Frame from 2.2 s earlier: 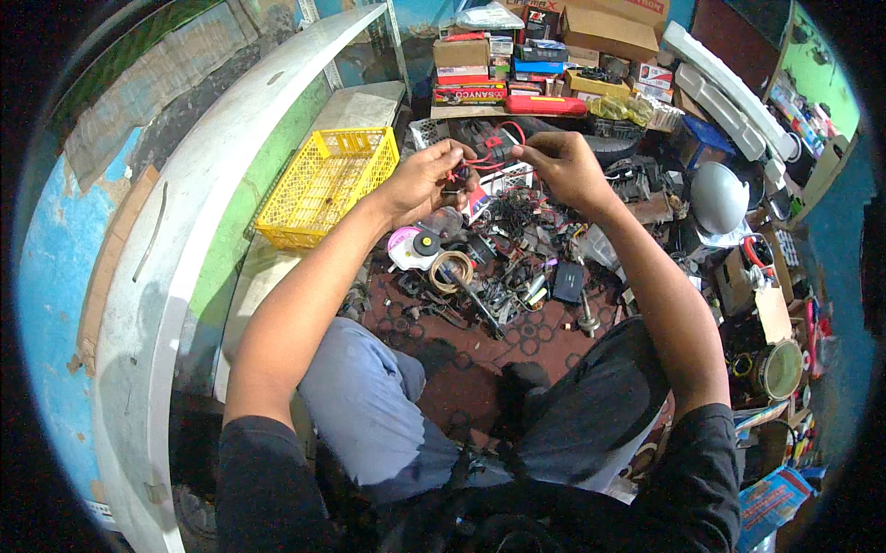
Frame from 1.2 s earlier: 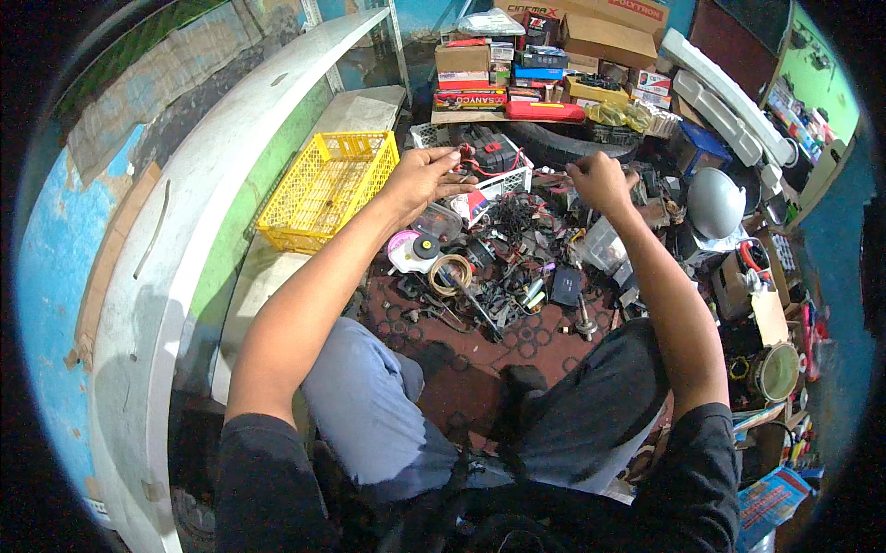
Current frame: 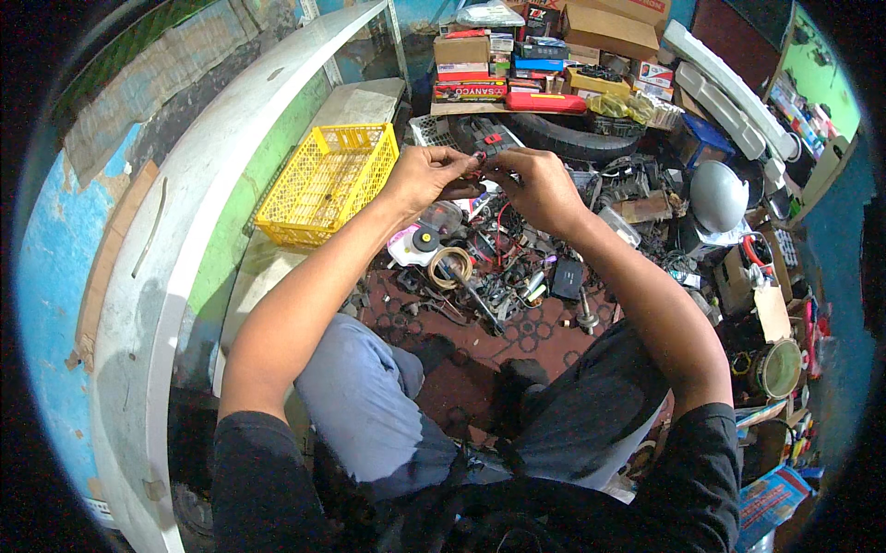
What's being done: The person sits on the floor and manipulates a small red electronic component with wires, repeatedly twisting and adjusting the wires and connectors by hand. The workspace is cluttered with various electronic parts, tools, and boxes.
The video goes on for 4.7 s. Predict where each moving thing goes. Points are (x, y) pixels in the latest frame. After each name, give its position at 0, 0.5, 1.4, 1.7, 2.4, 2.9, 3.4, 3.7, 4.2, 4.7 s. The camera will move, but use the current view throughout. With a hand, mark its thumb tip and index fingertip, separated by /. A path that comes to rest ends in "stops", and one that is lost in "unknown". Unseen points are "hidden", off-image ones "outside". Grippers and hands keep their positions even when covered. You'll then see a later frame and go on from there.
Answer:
small red electronic component with red wires: (482, 163) (482, 172) (472, 166) (489, 167) (489, 178) (493, 167) (495, 177) (492, 154) (493, 152) (500, 166)
left hand: (469, 159)/(477, 159) (478, 168)/(477, 165) (467, 140)/(461, 152) (494, 167)/(484, 171) (453, 140)/(467, 163) (424, 142)/(433, 149) (488, 182)/(484, 166) (450, 129)/(448, 132) (419, 127)/(407, 115) (486, 170)/(492, 154)
right hand: (499, 174)/(492, 161) (498, 183)/(488, 159) (491, 184)/(496, 171) (499, 189)/(502, 175) (503, 190)/(514, 180) (511, 179)/(519, 167) (506, 189)/(520, 181) (513, 175)/(527, 164) (523, 174)/(535, 162) (512, 175)/(524, 164)

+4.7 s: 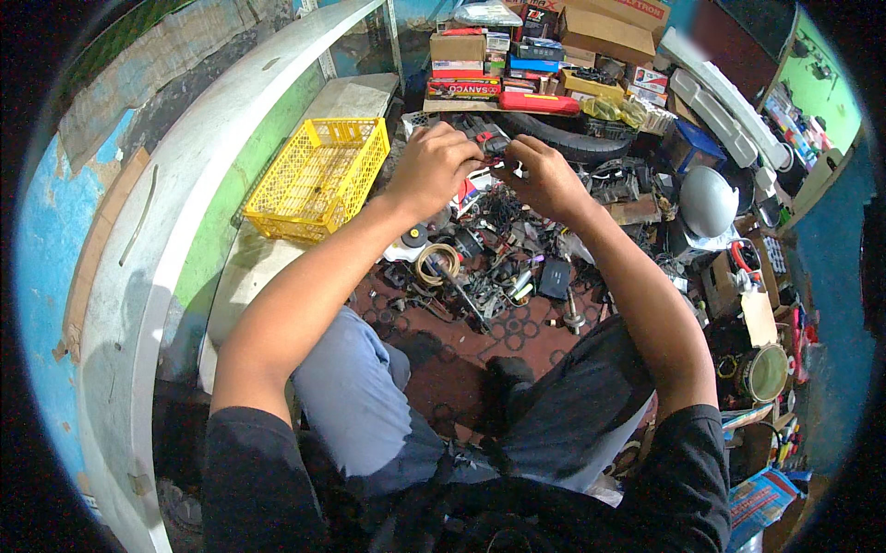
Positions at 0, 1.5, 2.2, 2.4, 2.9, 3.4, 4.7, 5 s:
small red electronic component with red wires: (491, 163) (487, 147) (488, 130) (495, 117) (484, 128) (483, 138) (475, 163) (462, 147)
left hand: (477, 167)/(484, 151) (471, 152)/(463, 139) (480, 140)/(482, 139) (476, 137)/(481, 128) (477, 133)/(483, 133) (478, 144)/(475, 151) (462, 157)/(459, 152) (438, 155)/(432, 154)
right hand: (503, 172)/(515, 162) (509, 153)/(512, 142) (503, 135)/(517, 136) (509, 128)/(521, 126) (499, 141)/(501, 132) (494, 134)/(500, 135) (498, 171)/(504, 161) (541, 125)/(531, 132)

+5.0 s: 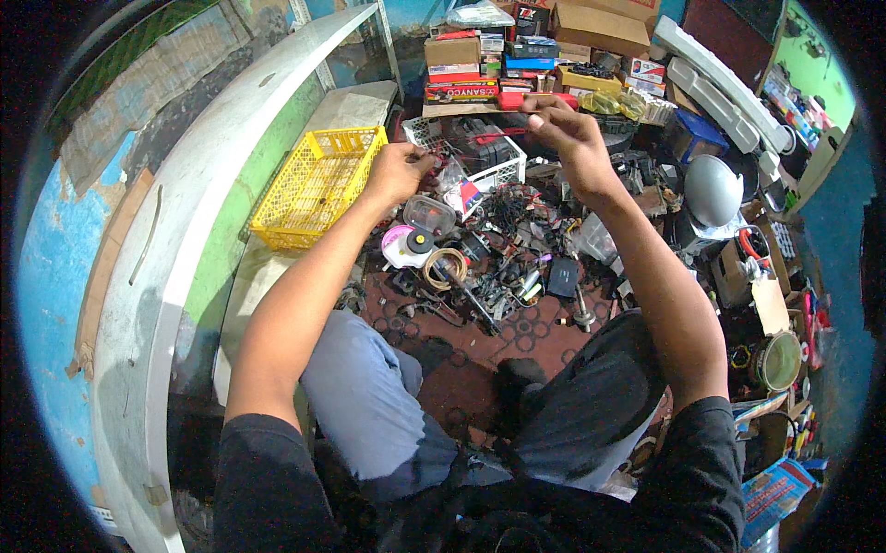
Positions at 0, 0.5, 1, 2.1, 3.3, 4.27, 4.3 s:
small red electronic component with red wires: (457, 152) (473, 168) (467, 163) (409, 139) (482, 155) (473, 142) (475, 140)
left hand: (435, 162)/(429, 161) (456, 164)/(450, 162) (453, 151)/(445, 152) (388, 139)/(383, 146) (469, 149)/(471, 155) (449, 134)/(469, 138) (451, 134)/(470, 139)
right hand: (532, 125)/(524, 133) (488, 190)/(514, 202) (485, 171)/(487, 184) (596, 160)/(611, 176) (502, 161)/(501, 157) (490, 147)/(496, 144) (490, 147)/(495, 143)

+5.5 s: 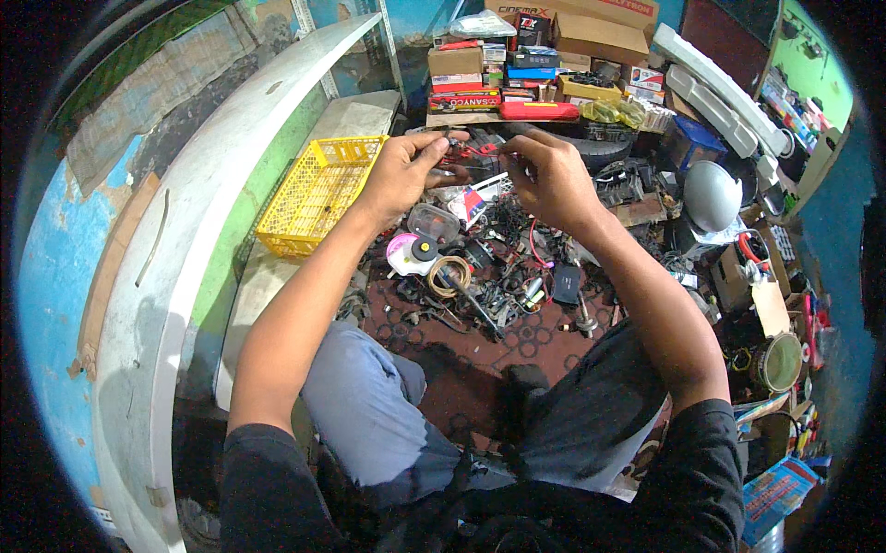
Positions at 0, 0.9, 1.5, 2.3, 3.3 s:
small red electronic component with red wires: (472, 149) (477, 152) (482, 154) (475, 162) (481, 194)
left hand: (448, 143)/(467, 142) (475, 152)/(475, 147) (476, 156)/(478, 162) (469, 156)/(479, 158) (481, 185)/(476, 189)
right hand: (510, 161)/(508, 152) (492, 168)/(484, 154) (511, 175)/(482, 165) (490, 190)/(477, 176) (496, 179)/(506, 190)

